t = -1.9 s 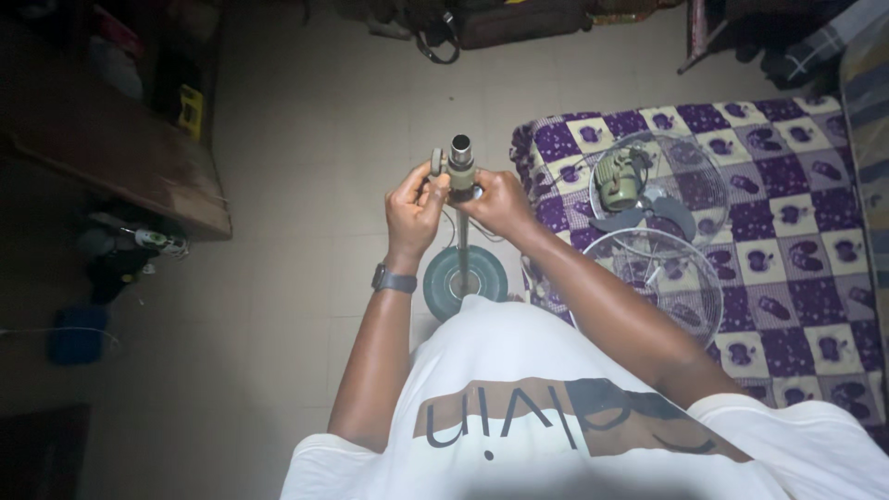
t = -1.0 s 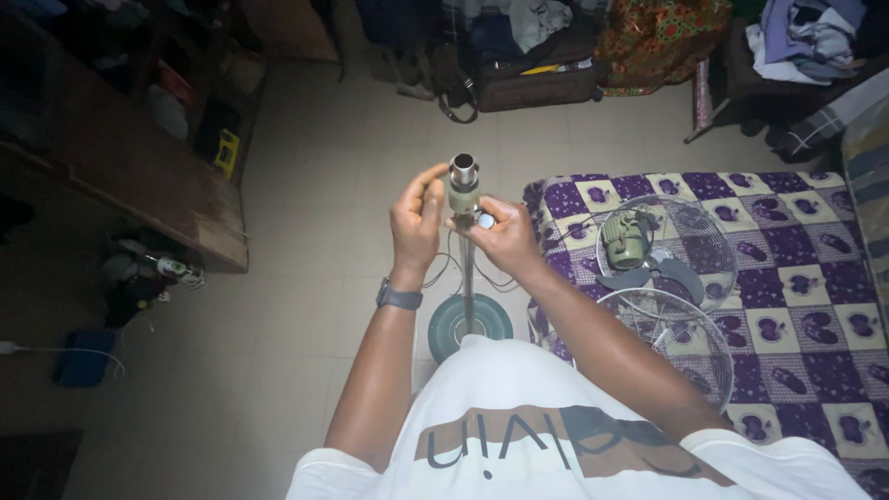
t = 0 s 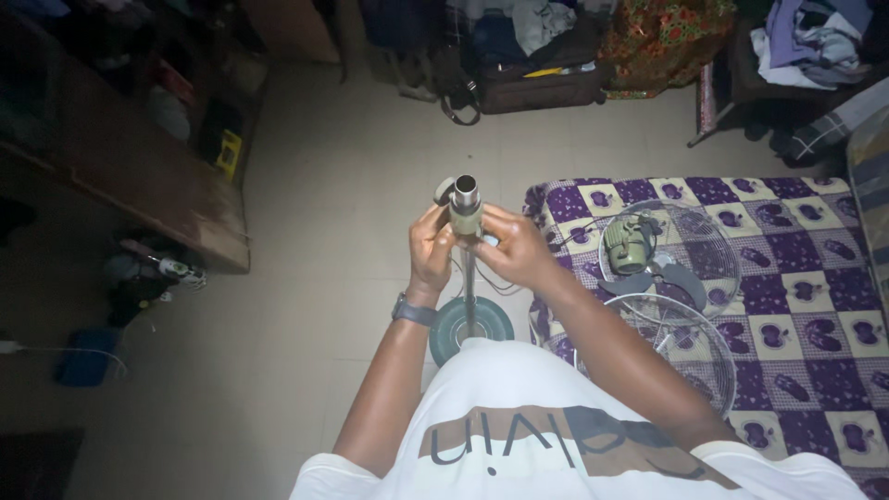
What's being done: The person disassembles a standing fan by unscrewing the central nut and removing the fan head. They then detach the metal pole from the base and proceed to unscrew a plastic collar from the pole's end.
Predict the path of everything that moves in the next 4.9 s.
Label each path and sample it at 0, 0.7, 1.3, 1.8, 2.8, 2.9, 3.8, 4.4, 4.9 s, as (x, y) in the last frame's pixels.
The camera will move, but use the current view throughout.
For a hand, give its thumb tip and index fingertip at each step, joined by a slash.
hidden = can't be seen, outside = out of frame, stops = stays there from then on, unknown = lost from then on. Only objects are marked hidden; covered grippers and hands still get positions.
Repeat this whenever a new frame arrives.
chrome fan pole with green collar: (467, 233) (459, 213) (464, 214) (465, 209) (477, 212) (477, 213) (478, 208) (485, 196) (485, 198)
yellow-handled screwdriver: (490, 239) (531, 221) (524, 202) (516, 204) (586, 172) (593, 169) (548, 183) (519, 191) (522, 200)
left hand: (450, 228)/(464, 211) (466, 205)/(454, 193) (467, 215)/(458, 200) (469, 209)/(456, 187) (472, 215)/(471, 196) (472, 215)/(471, 195) (475, 208)/(473, 197) (500, 213)/(491, 206) (501, 215)/(487, 207)
right hand: (467, 243)/(461, 222) (493, 217)/(488, 205) (488, 193)/(485, 198) (484, 192)/(489, 194) (498, 206)/(508, 204) (499, 205)/(516, 204) (498, 205)/(505, 194) (480, 197)/(485, 168) (489, 209)/(485, 165)

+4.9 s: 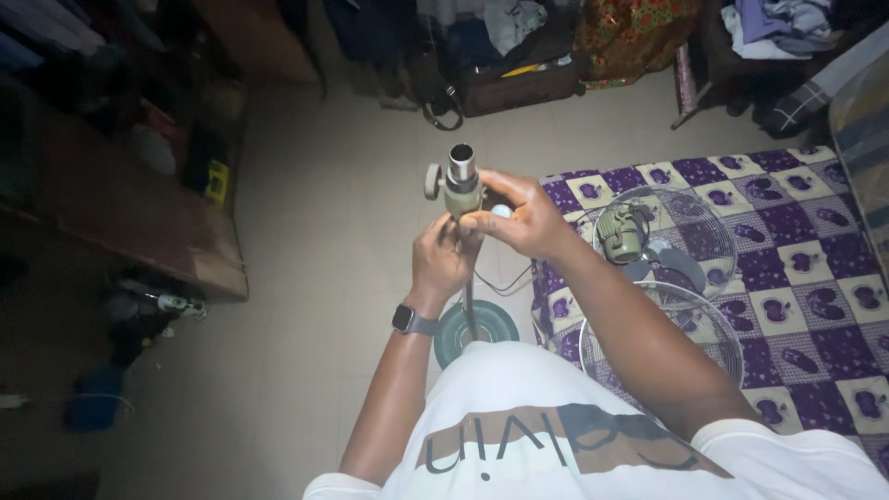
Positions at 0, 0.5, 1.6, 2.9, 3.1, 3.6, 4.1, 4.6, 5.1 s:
chrome fan pole with green collar: (465, 212) (458, 209) (466, 205) (317, 285) (346, 287) (391, 306) (356, 344) (337, 336) (271, 310)
yellow-handled screwdriver: (501, 212) (486, 217) (493, 206) (564, 243) (553, 256) (508, 261) (396, 353) (449, 354) (443, 311)
left hand: (483, 228)/(470, 220) (475, 230)/(466, 221) (482, 231)/(470, 223) (169, 328)/(211, 312) (190, 356)/(222, 337) (267, 372)/(290, 351) (320, 337)/(331, 349) (301, 339)/(311, 352) (188, 323)/(229, 317)
right hand: (469, 225)/(462, 180) (452, 215)/(457, 177) (455, 211)/(460, 172) (545, 199)/(546, 190) (531, 207)/(513, 203) (489, 260)/(476, 239) (361, 363)/(362, 334) (456, 282)/(449, 284) (456, 248)/(448, 252)

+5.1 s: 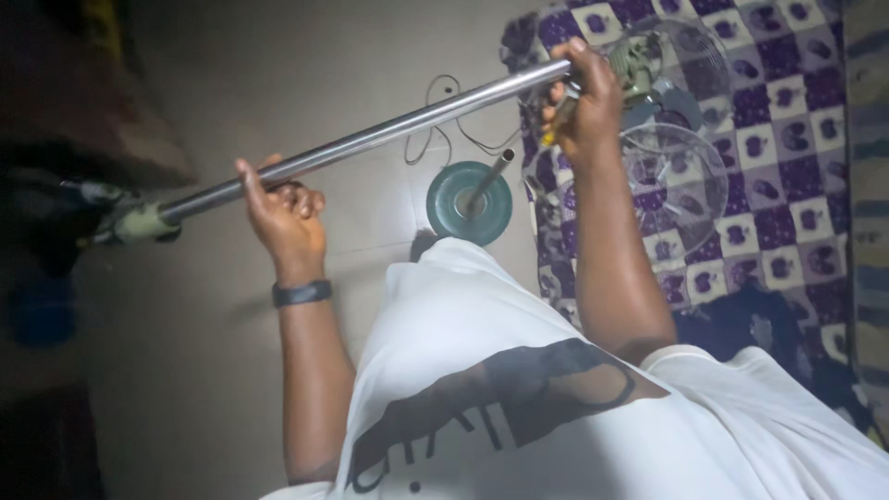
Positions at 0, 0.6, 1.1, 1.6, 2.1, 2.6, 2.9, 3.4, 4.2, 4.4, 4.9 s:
chrome fan pole with green collar: (347, 146) outside outside outside outside outside outside outside outside outside outside
yellow-handled screwdriver: (551, 133) (431, 36) outside outside outside outside outside outside outside outside outside
left hand: (242, 169)/(285, 163) outside outside outside outside outside outside outside outside outside outside
right hand: (579, 47)/(561, 56) outside outside outside outside outside outside outside outside outside outside

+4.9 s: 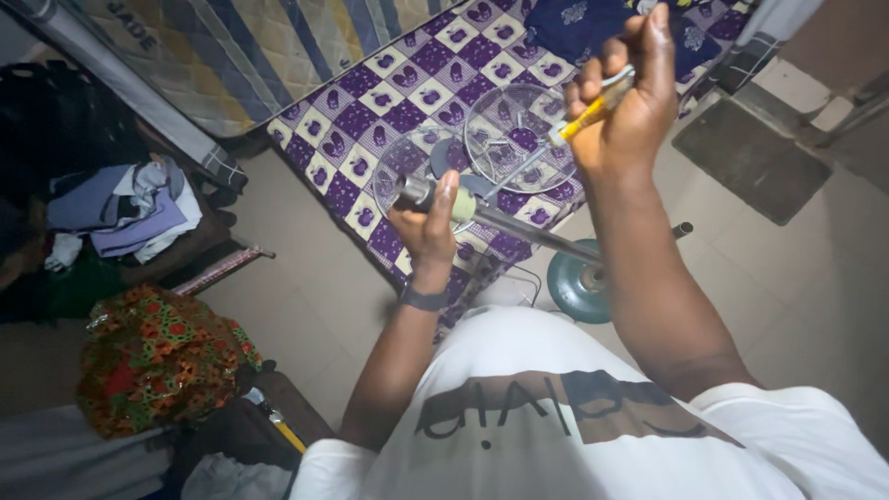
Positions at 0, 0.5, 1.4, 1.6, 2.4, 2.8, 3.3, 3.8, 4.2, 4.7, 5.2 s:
chrome fan pole with green collar: (511, 226) (494, 236) (494, 237) (490, 236) (468, 246) (462, 229) (463, 246) (444, 257) (443, 248) (429, 247) (424, 246)
yellow-handled screwdriver: (576, 124) (540, 135) (538, 140) (525, 138) (502, 160) (501, 133) (482, 137) (489, 161) (498, 159) (478, 160) (477, 177)
left hand: (445, 184)/(447, 174) (429, 211)/(431, 205) (430, 208)/(434, 202) (425, 205)/(429, 198) (405, 206)/(405, 210) (412, 197)/(410, 207) (405, 208)/(403, 216) (390, 211)/(387, 218) (394, 208)/(392, 220) (369, 211)/(370, 225) (358, 214)/(357, 223)
right hand: (672, 20)/(634, 31) (628, 29)/(588, 50) (624, 37)/(584, 62) (596, 44)/(552, 69) (501, 129)/(529, 140) (532, 48)/(522, 61) (501, 58)/(474, 80) (518, 159)/(499, 135) (520, 177)/(503, 140) (514, 158)/(488, 137) (502, 191)/(499, 159)

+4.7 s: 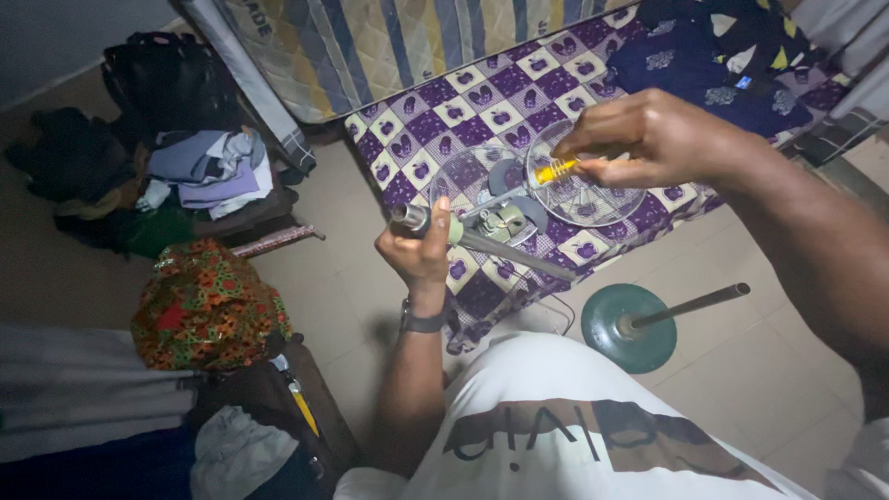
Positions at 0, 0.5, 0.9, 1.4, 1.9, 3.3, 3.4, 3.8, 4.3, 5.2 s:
chrome fan pole with green collar: (486, 246) (481, 244) (480, 236) (473, 239) (477, 231) (502, 237) (506, 239) (499, 245) (508, 252) (476, 245)
yellow-handled screwdriver: (550, 172) (545, 189) (542, 189) (547, 180) (557, 163) (541, 182) (518, 187) (507, 189) (514, 203) (506, 211)
left hand: (439, 202)/(436, 215) (428, 203)/(425, 211) (429, 194)/(424, 212) (442, 186)/(433, 199) (441, 169)/(433, 185) (464, 181)/(459, 185) (470, 183)/(465, 187) (478, 188)/(463, 203) (473, 190)/(467, 189) (427, 223)/(430, 214)
right hand: (585, 175)/(563, 153) (566, 205)/(568, 176) (559, 174)/(564, 179) (569, 168)/(559, 145) (574, 168)/(556, 134) (518, 213)/(521, 208) (501, 210)/(501, 212) (490, 213)/(491, 217) (492, 219)/(492, 214) (485, 234)/(476, 223)

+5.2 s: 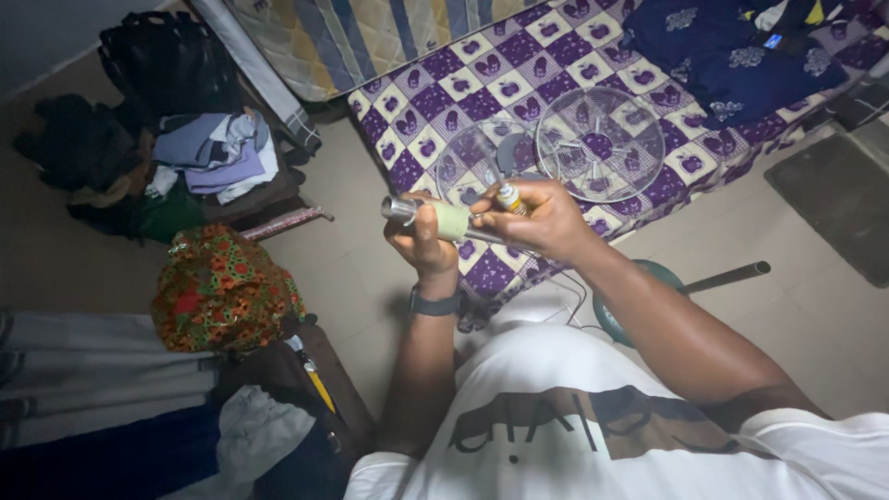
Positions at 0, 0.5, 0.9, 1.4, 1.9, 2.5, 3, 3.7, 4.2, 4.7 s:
chrome fan pole with green collar: (479, 233) (480, 229) (484, 230) (490, 231) (522, 224) (629, 237) (665, 243) (603, 231) (546, 227) (567, 265)
yellow-handled screwdriver: (510, 197) (498, 185) (501, 185) (503, 186) (544, 186) (656, 200) (688, 215) (643, 199) (600, 202) (621, 241)
left hand: (427, 213)/(431, 202) (442, 209)/(436, 200) (442, 203)/(442, 202) (449, 198)/(445, 197) (493, 179)/(482, 178) (611, 173)/(591, 176) (668, 178)/(643, 182) (610, 172)/(593, 178) (559, 165)/(552, 159) (592, 206)/(590, 200)
right hand: (489, 222)/(479, 211) (478, 213)/(474, 209) (481, 209)/(477, 205) (482, 206)/(478, 204) (519, 200)/(515, 195) (640, 210)/(633, 191) (688, 219)/(681, 199) (612, 202)/(617, 199) (567, 204)/(567, 195) (593, 236)/(596, 241)

